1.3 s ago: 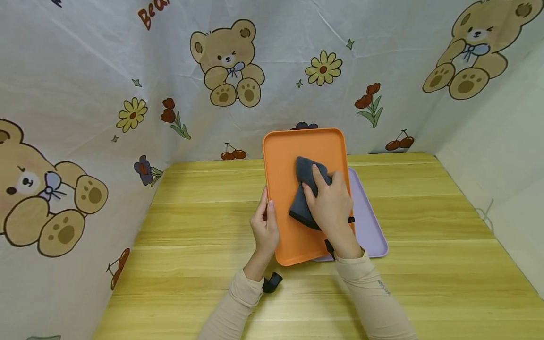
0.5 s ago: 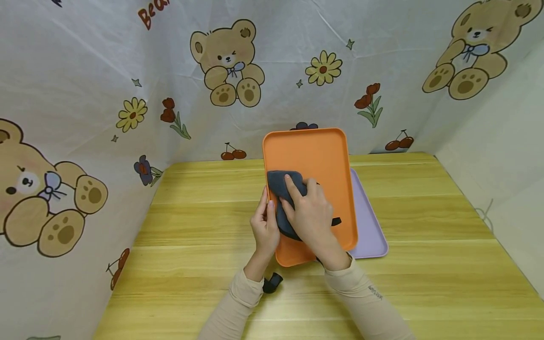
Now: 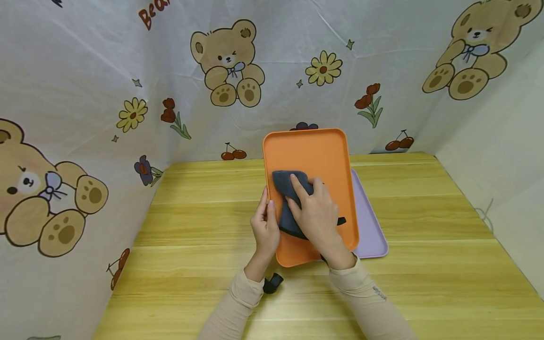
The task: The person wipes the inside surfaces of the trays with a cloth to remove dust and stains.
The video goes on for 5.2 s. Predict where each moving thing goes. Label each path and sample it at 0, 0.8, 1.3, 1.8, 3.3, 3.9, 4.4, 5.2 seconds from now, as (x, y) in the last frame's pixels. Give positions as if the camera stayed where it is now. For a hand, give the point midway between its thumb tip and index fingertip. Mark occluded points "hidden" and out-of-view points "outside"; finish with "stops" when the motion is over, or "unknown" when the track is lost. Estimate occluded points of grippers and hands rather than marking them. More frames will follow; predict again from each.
dark gray cloth: (292, 203) (316, 194) (328, 191) (323, 195) (284, 214) (295, 212) (311, 206) (324, 202)
right hand: (293, 186) (319, 177) (334, 174) (330, 177) (284, 199) (295, 195) (313, 189) (331, 184)

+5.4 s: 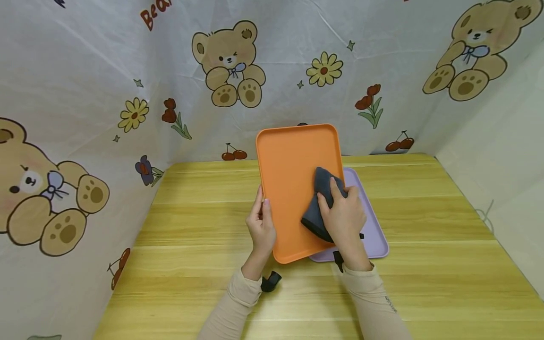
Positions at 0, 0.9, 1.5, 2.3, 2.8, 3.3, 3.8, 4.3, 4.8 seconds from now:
dark gray cloth: (323, 203) (298, 215) (283, 223) (304, 217) (320, 211) (327, 210) (313, 217) (298, 224) (286, 231)
right hand: (329, 185) (298, 197) (283, 207) (303, 200) (323, 194) (333, 193) (316, 199) (297, 208) (286, 215)

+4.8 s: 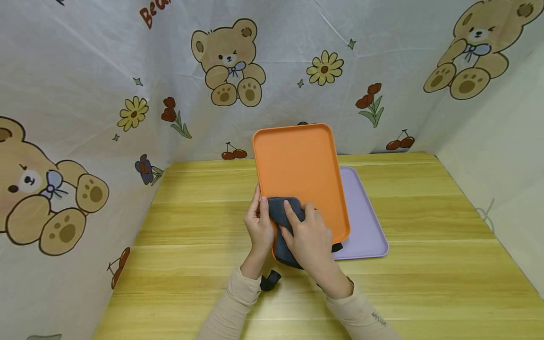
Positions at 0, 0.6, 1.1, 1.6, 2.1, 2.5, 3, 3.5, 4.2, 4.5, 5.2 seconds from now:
dark gray cloth: (286, 230) (294, 229) (316, 223) (330, 219) (327, 220) (315, 226) (296, 235) (287, 242) (301, 236) (313, 232) (328, 227)
right hand: (286, 214) (294, 213) (315, 207) (331, 201) (331, 203) (316, 209) (295, 218) (284, 226) (300, 219) (311, 216) (331, 209)

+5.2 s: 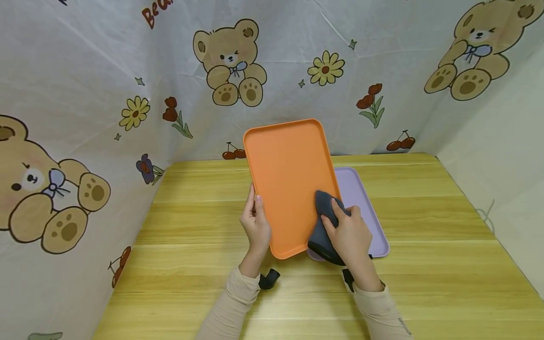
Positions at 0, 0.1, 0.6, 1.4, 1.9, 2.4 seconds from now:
dark gray cloth: (329, 227) (328, 227) (318, 233) (293, 249) (285, 257) (289, 264)
right hand: (331, 209) (331, 209) (320, 216) (291, 233) (282, 240) (285, 248)

